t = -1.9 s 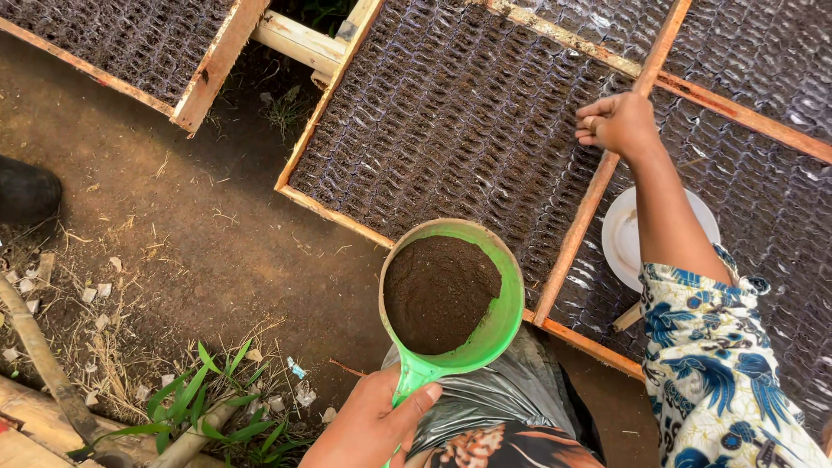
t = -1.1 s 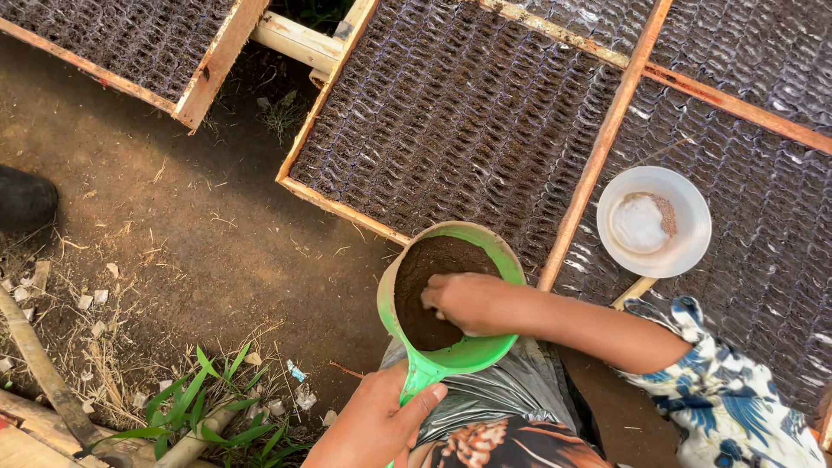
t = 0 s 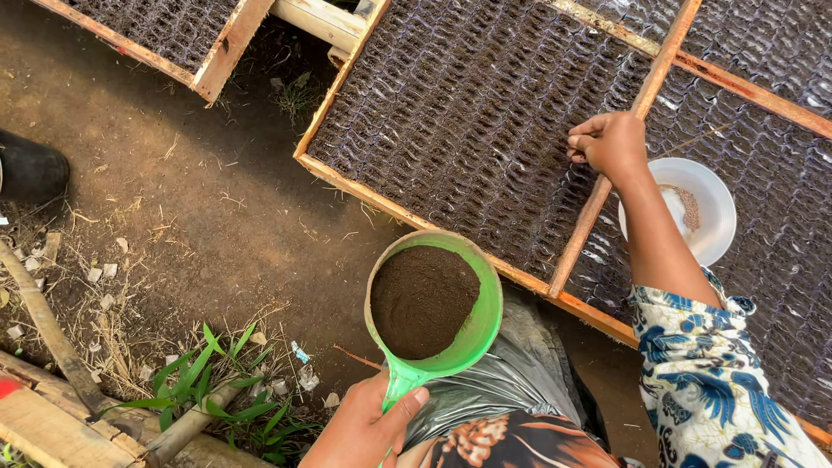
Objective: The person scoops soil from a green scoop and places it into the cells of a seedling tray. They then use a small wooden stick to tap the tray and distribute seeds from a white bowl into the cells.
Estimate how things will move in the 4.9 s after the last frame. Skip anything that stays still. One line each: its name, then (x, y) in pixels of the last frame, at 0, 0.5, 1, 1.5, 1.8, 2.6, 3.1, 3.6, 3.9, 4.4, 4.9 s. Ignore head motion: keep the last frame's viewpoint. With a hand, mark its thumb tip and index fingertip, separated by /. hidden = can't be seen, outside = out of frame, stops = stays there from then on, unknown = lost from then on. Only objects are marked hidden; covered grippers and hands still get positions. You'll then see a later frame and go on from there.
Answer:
green plastic scoop with soil: (432, 307) (445, 311) (468, 329) (445, 326) (443, 325) (452, 319) (450, 326) (472, 313) (496, 288) (495, 215) (500, 168)
left hand: (422, 395)/(415, 404) (432, 399)/(430, 400) (450, 410)/(442, 416) (432, 410)/(422, 417) (428, 410)/(420, 416) (434, 406)/(419, 420) (429, 411)/(409, 427) (444, 402)/(415, 425) (466, 378)/(446, 390) (473, 296)/(452, 313) (464, 243)/(439, 260)
right hand: (569, 140)/(568, 138) (600, 122)/(588, 118) (464, 363)/(450, 334) (536, 281)/(524, 279) (579, 240)/(557, 234) (589, 220)/(567, 211) (596, 246)/(561, 225) (455, 351)/(441, 321) (484, 337)/(469, 334) (593, 188)/(595, 185) (626, 139)/(618, 133)

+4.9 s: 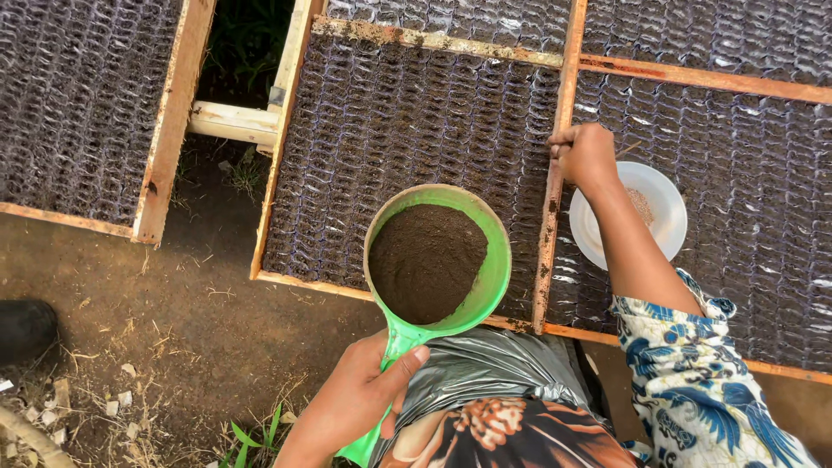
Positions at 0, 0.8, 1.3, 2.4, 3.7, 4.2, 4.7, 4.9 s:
green plastic scoop with soil: (435, 264) (429, 188) (447, 184) (424, 178) (419, 176) (489, 100) outside outside
left hand: (423, 353)/(405, 377) (407, 268)/(381, 287) (419, 256)/(398, 266) (396, 245)/(380, 258) (390, 259)/(366, 265) (455, 178)/(435, 182) (549, 73)/(533, 76) (573, 45)/(553, 41)
right hand: (558, 150)/(549, 147) (587, 54)/(578, 45) (427, 248)/(426, 235) (562, 104)/(557, 99) (524, 206)/(539, 196) (545, 231)/(553, 206) (559, 224)/(559, 212) (562, 229)/(557, 216)

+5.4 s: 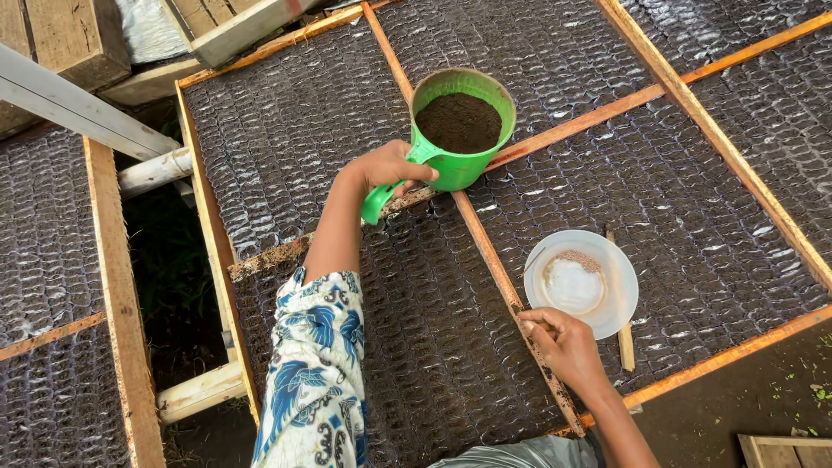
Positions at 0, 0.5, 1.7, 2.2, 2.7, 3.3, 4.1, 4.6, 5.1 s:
green plastic scoop with soil: (459, 133) (460, 131) (466, 125) (422, 146) (400, 159) stops
left hand: (436, 180)/(419, 181) (416, 156)/(404, 158) (413, 138)/(409, 126) (381, 194)/(364, 192) (366, 215)/(350, 217) (363, 214)/(347, 206) (368, 206)/(349, 208) (370, 208)/(349, 195) (368, 206)/(346, 185)
right hand: (526, 326)/(518, 318) (531, 328)/(518, 320) (519, 327)/(508, 319) (515, 326)/(503, 320) (514, 331)/(502, 323) (512, 331)/(501, 324) stops

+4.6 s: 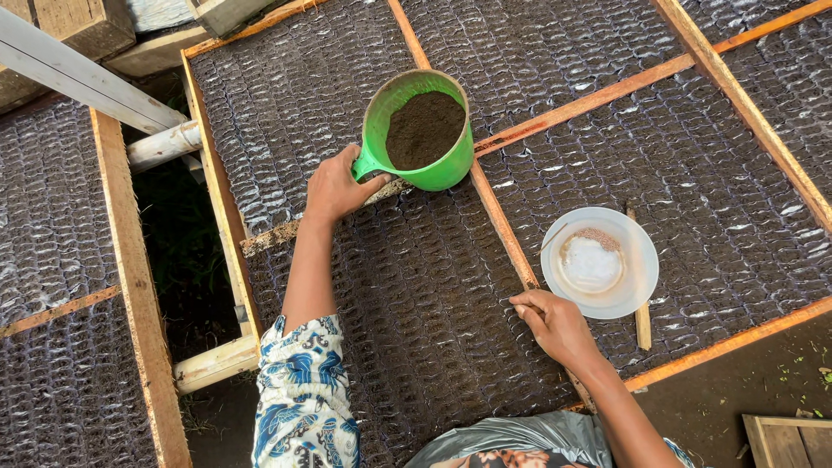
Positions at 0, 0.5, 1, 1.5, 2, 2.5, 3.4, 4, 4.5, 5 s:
left hand: (384, 180)/(362, 167) (382, 178)/(359, 157) (375, 170)/(355, 151) (372, 167)/(355, 150) (375, 168)/(363, 160) (375, 174)/(359, 150) (384, 185)/(367, 173) (387, 192)/(367, 149) (385, 214)/(357, 154) (418, 281)/(390, 244)
right hand: (522, 307)/(512, 301) (522, 307)/(511, 302) (521, 308)/(511, 302) (521, 308)/(512, 303) (521, 309)/(511, 305) (519, 310)/(510, 306) (518, 309)/(508, 305) (518, 308)/(507, 304) (527, 318)/(516, 312) (562, 329)/(554, 320)

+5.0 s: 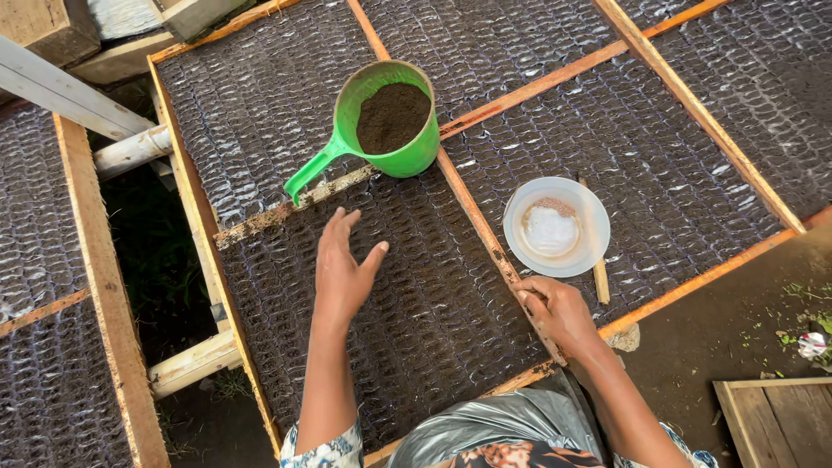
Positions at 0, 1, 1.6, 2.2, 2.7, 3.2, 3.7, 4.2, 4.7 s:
pointed wooden stick: (594, 243) (594, 243) (633, 221) (666, 155) (625, 89) (509, 97) (501, 109) stops
left hand: (383, 244)/(356, 212) (531, 265)/(513, 264) (534, 262)/(529, 263) (531, 263)/(525, 261) (529, 261)/(525, 260) stops
right hand: (525, 289)/(517, 282) (604, 275)/(609, 254) (646, 244)/(636, 212) (677, 172)/(661, 150) (608, 85)/(604, 95) (491, 99)/(497, 103) (488, 110)/(489, 115) (487, 112)/(489, 115) (491, 114)/(492, 122)

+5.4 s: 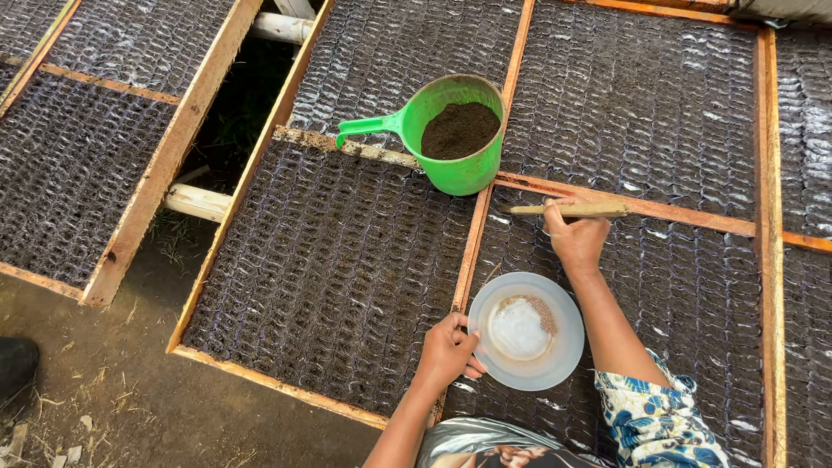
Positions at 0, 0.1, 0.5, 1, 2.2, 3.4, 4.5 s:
pointed wooden stick: (566, 209) (564, 214) (561, 215) (575, 224) (570, 243) (565, 260) (568, 277)
left hand: (478, 334)/(476, 331) (479, 334)/(476, 330) (479, 334)/(477, 333) (478, 337)/(479, 332) (479, 352)/(483, 347) (473, 339)/(472, 329) (481, 342)/(480, 331)
right hand: (553, 200)/(547, 212) (549, 206)/(548, 213) (548, 206)/(546, 214) (560, 214)/(559, 215) (551, 232)/(553, 236) (547, 251)/(548, 251) (548, 266)/(550, 266)

